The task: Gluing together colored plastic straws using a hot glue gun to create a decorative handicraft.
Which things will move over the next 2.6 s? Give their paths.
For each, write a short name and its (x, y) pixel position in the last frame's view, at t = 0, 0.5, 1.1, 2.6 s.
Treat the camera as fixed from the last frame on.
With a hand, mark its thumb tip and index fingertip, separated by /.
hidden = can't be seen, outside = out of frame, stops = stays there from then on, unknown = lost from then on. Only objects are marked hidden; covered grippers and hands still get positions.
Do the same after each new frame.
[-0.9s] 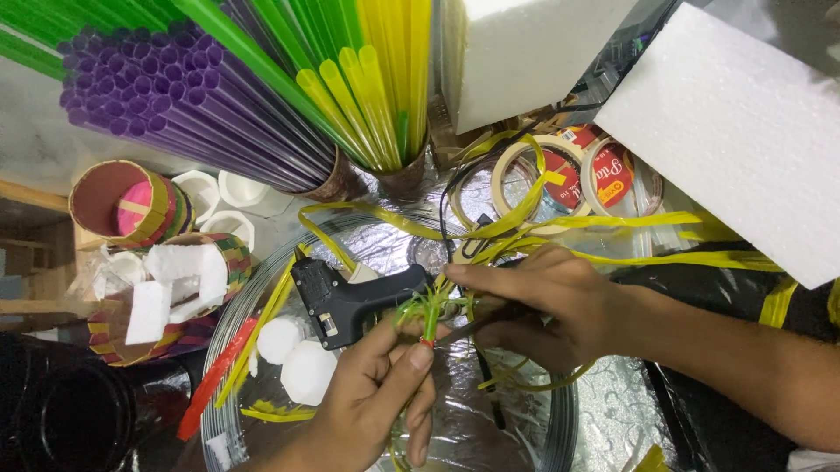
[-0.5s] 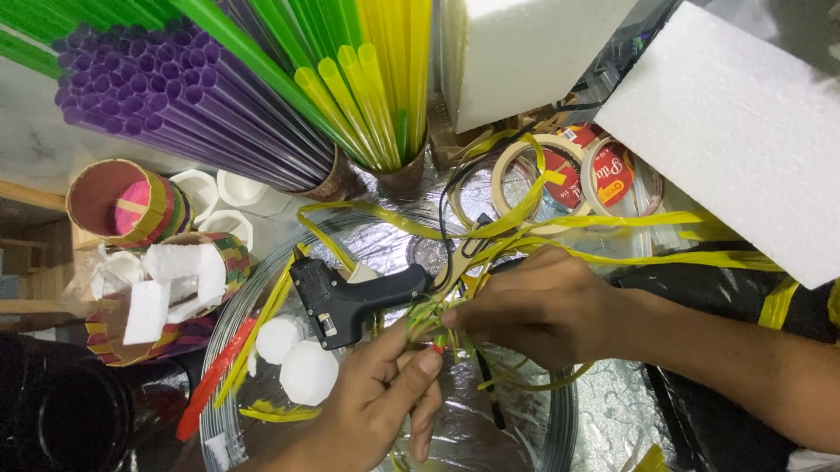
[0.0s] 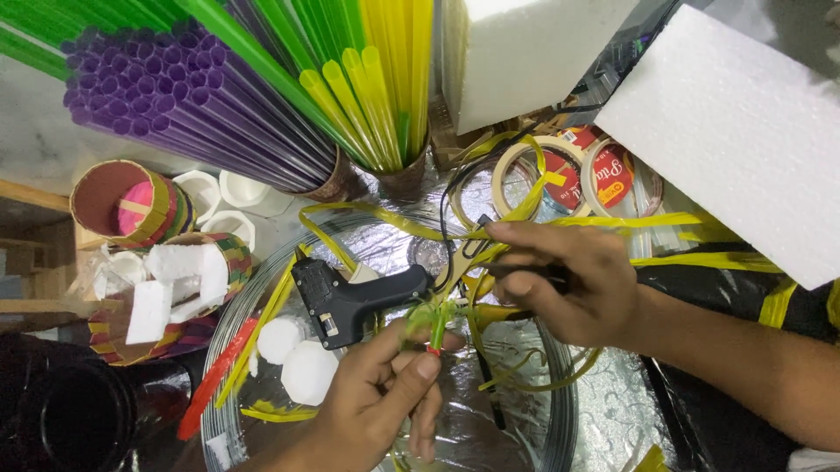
green frayed straw tuft with red stem: (434, 324) (476, 362) (471, 366) (473, 368)
small black-handled scissors: (541, 273) (541, 308) (535, 292) (524, 357)
left hand: (434, 361)/(458, 346) (454, 388)/(462, 347) (439, 379)/(448, 353) (439, 391)/(443, 397)
right hand: (513, 285)/(499, 237) (484, 345)/(481, 327) (486, 316)/(472, 295) (62, 31)/(197, 91)

